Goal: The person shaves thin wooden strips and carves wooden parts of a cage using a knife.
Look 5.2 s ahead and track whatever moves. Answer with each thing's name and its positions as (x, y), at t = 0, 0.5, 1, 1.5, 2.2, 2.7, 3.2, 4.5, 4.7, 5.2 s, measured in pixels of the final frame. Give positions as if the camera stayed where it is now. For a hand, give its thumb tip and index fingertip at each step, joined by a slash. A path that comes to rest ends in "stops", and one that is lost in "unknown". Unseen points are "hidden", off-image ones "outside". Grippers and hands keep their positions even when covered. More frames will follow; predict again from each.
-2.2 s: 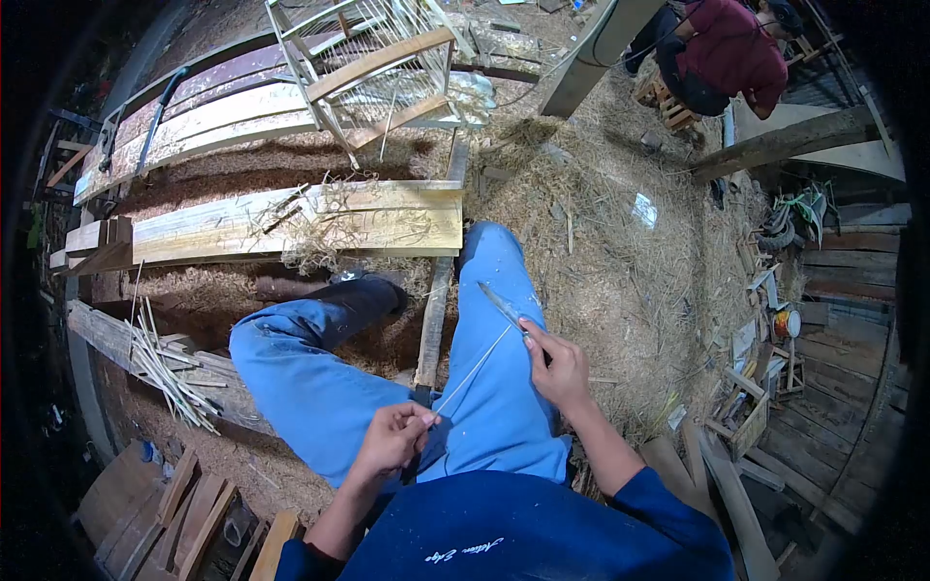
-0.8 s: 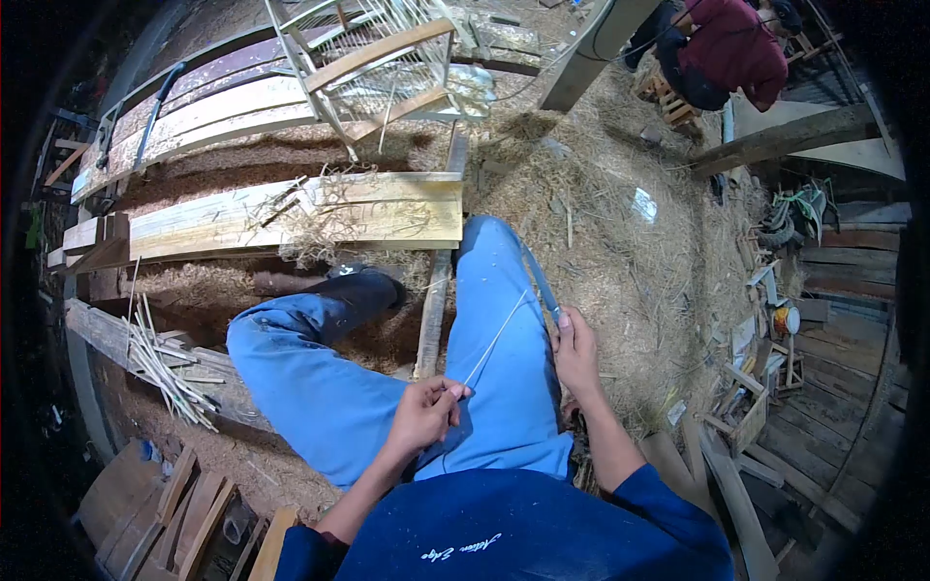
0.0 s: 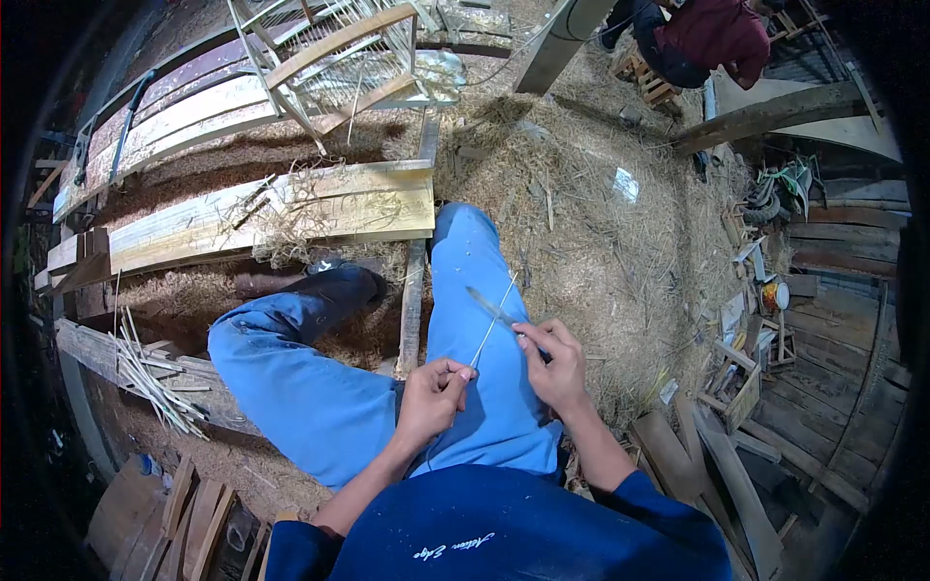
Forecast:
knife with black handle: (506, 320) (492, 332) (496, 320) (518, 303) (498, 323) (502, 306) (493, 332) (488, 336) (485, 333) (490, 325)
thin wooden strip: (484, 340) (481, 345) (473, 352) (465, 360) (479, 339) (454, 367) (491, 324) (491, 316) (488, 312) (463, 353)
right hand: (521, 341)/(516, 328) (519, 349)/(508, 335) (521, 339)/(511, 324) (537, 324)/(530, 304) (519, 343)/(509, 322) (521, 330)/(513, 310) (513, 353)/(504, 332) (510, 356)/(501, 337) (506, 355)/(497, 335) (508, 348)/(501, 327)

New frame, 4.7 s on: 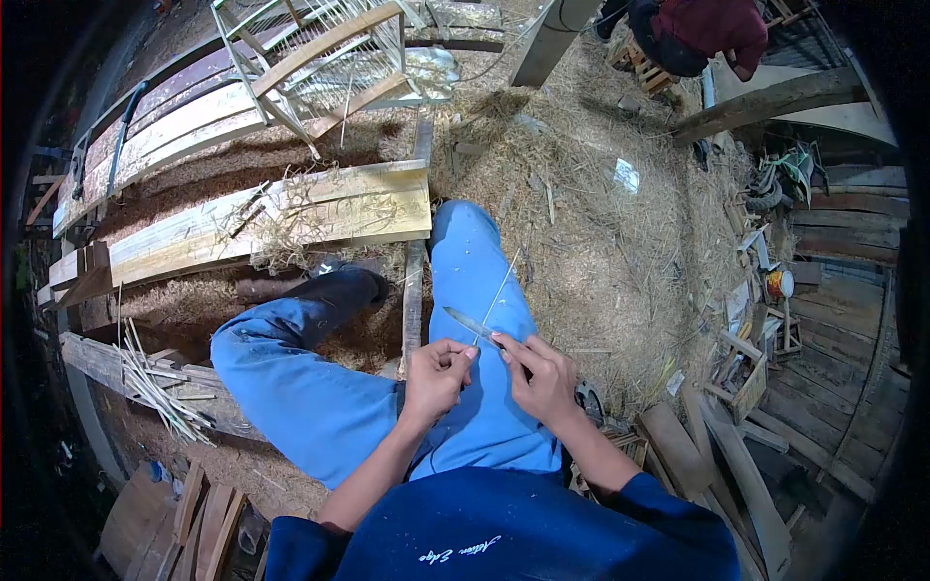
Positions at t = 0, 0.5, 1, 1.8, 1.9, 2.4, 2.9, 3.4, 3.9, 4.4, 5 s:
knife with black handle: (485, 334) (490, 326) (496, 324) (537, 276) (535, 278) (526, 280) (528, 279) (520, 292) (531, 274) (574, 251) (491, 342)
thin wooden strip: (488, 312) (463, 355) (457, 370) (430, 363) (425, 360) (422, 361) (403, 348) (391, 342) (394, 338) (486, 324) (499, 297)
left hand: (473, 348)/(474, 357) (439, 397)/(442, 403) (430, 416)/(430, 425) (388, 402)/(387, 395) (381, 402)/(380, 393) (375, 395)/(371, 390) (332, 374)/(341, 372) (345, 349)/(350, 336) (330, 354)/(330, 348) (431, 378)/(435, 380) (471, 348)/(478, 355)
right hand: (507, 356)/(497, 336) (509, 349)/(501, 328) (515, 348)/(506, 327) (515, 294)/(511, 306) (513, 299)/(512, 310) (505, 305)/(504, 317) (508, 306)/(505, 311) (497, 314)/(496, 326) (507, 303)/(505, 310) (559, 269)/(551, 258) (514, 366)/(500, 341)

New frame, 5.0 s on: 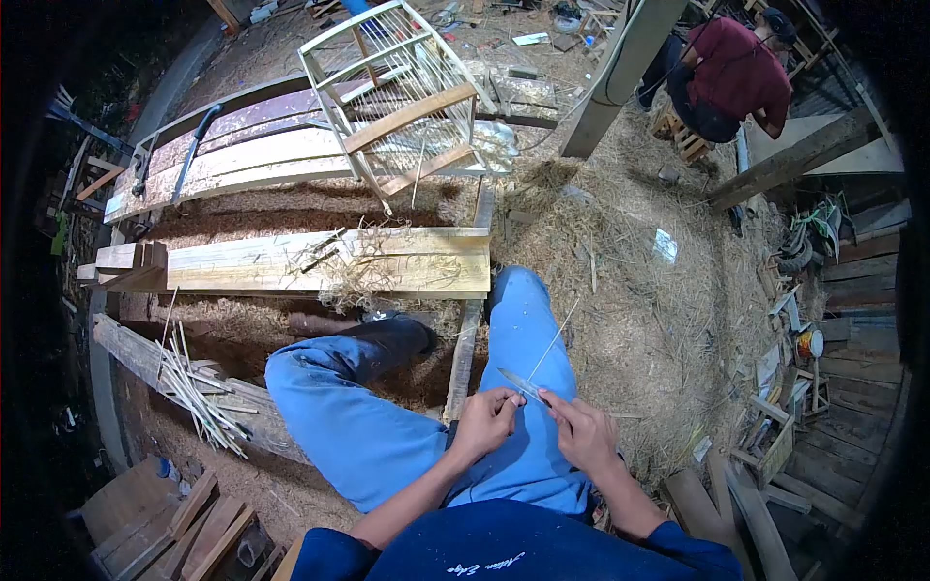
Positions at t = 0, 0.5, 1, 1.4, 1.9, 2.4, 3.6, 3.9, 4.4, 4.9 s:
knife with black handle: (535, 392) (551, 368) (529, 370) (542, 375) (549, 352) (530, 375) (534, 377) (544, 373) (563, 336) (553, 367)
thin wooden strip: (545, 354) (530, 383) (535, 365) (543, 360) (503, 406) (541, 355) (538, 362) (537, 368) (511, 390) (532, 369)
left hand: (517, 397)/(521, 404) (503, 422)/(507, 428) (507, 409)/(510, 412) (513, 401)/(517, 404) (463, 448)/(470, 453) (521, 384)/(524, 389) (514, 401)/(518, 407) (512, 400)/(516, 405) (472, 432)/(477, 434) (513, 412)/(513, 410)
right hand: (553, 415)/(543, 392) (565, 391)/(557, 368) (547, 390)/(538, 368) (556, 393)/(549, 370) (562, 371)/(556, 352) (548, 392)/(539, 372) (550, 395)/(543, 380) (557, 390)/(552, 374) (569, 351)/(567, 336) (566, 379)/(558, 366)

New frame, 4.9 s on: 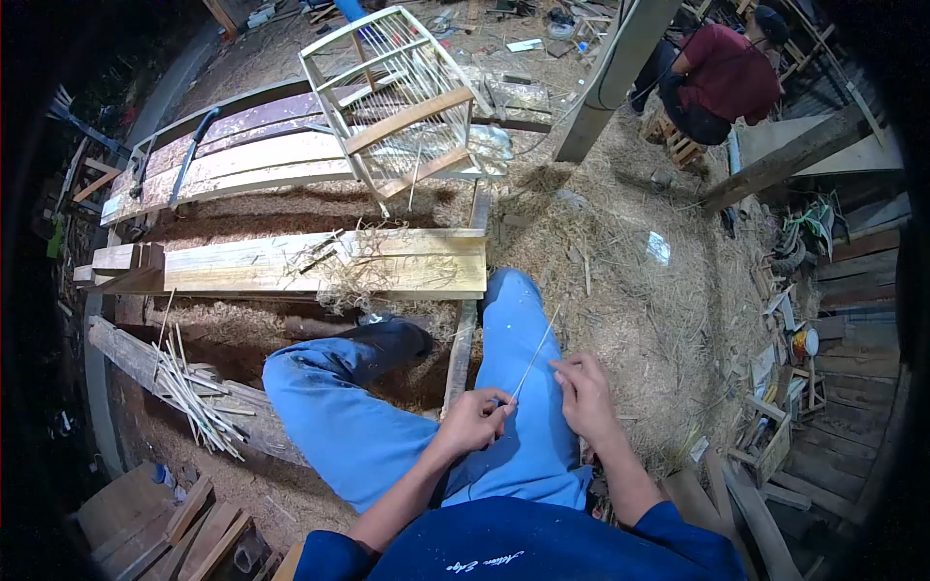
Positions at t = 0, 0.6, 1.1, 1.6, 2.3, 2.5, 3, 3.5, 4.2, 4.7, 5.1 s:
knife with black handle: (549, 363) (531, 367) (542, 349) (531, 361) (540, 351) (545, 338) (533, 372) (549, 349) (591, 328) (629, 341) (568, 356)
thin wooden strip: (529, 366) (531, 359) (506, 395) (522, 373) (504, 400) (503, 398) (522, 374) (500, 403) (501, 398) (498, 374) (499, 417)
left hand: (511, 408)/(511, 408) (519, 377)/(515, 384) (489, 417)/(489, 425) (523, 379)/(519, 388) (499, 404)/(497, 418) (497, 405)/(497, 420) (514, 384)/(514, 397) (490, 412)/(490, 427) (483, 420)/(478, 422) (419, 394)/(420, 399) (516, 413)/(511, 406)
right hand: (562, 375)/(555, 362) (540, 376)/(542, 369) (551, 358)/(552, 353) (540, 373)/(537, 360) (548, 362)/(544, 350) (555, 353)/(551, 343) (544, 385)/(540, 373) (555, 362)/(553, 351) (570, 338)/(570, 337) (605, 340)/(602, 340) (545, 367)/(540, 372)

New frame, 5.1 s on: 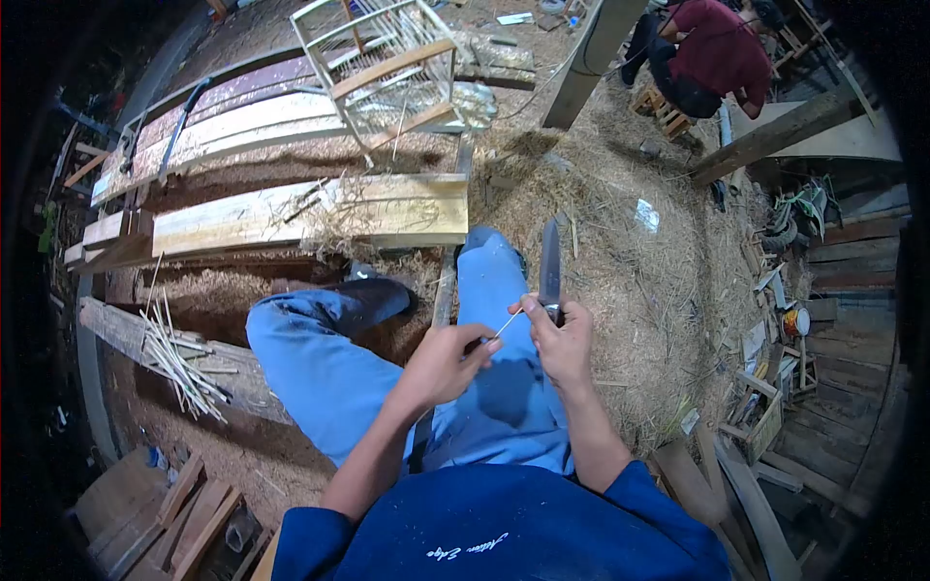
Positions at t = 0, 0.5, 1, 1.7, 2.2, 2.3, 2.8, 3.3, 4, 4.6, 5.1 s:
knife with black handle: (549, 286) (554, 297) (549, 286) (493, 280) (485, 285) (487, 283) (488, 284) (481, 288) (484, 239) (462, 246) (466, 241)
thin wooden strip: (480, 352) (477, 361) (476, 349) (448, 340) (459, 320) (460, 322) (462, 328) (457, 327) (450, 298) (443, 289) (441, 310)
left hand: (497, 345)/(492, 341) (509, 335)/(518, 331) (503, 324)/(512, 327) (462, 307)/(471, 313) (473, 290)/(480, 298) (473, 292)/(479, 300) (475, 300)/(480, 310) (466, 303)/(472, 311) (461, 271)/(470, 274) (454, 258)/(447, 265) (452, 280)/(446, 290)
right hand: (526, 297)/(521, 304) (530, 305)/(529, 310) (555, 298)/(542, 316) (509, 296)/(506, 281) (502, 302)/(502, 285) (502, 301)/(502, 285) (503, 300)/(504, 284) (493, 304)/(494, 290) (500, 261)/(498, 239) (481, 263)/(480, 254) (483, 257)/(483, 249)

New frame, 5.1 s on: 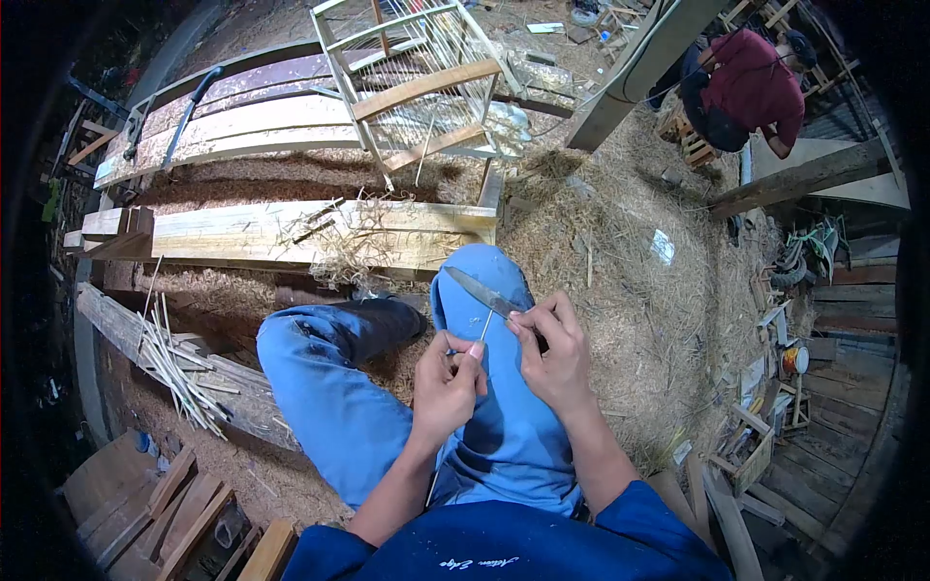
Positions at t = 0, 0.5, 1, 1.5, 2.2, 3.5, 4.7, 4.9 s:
knife with black handle: (500, 305) (496, 310) (493, 313) (494, 313) (493, 315) (493, 321) (501, 308) (525, 312)

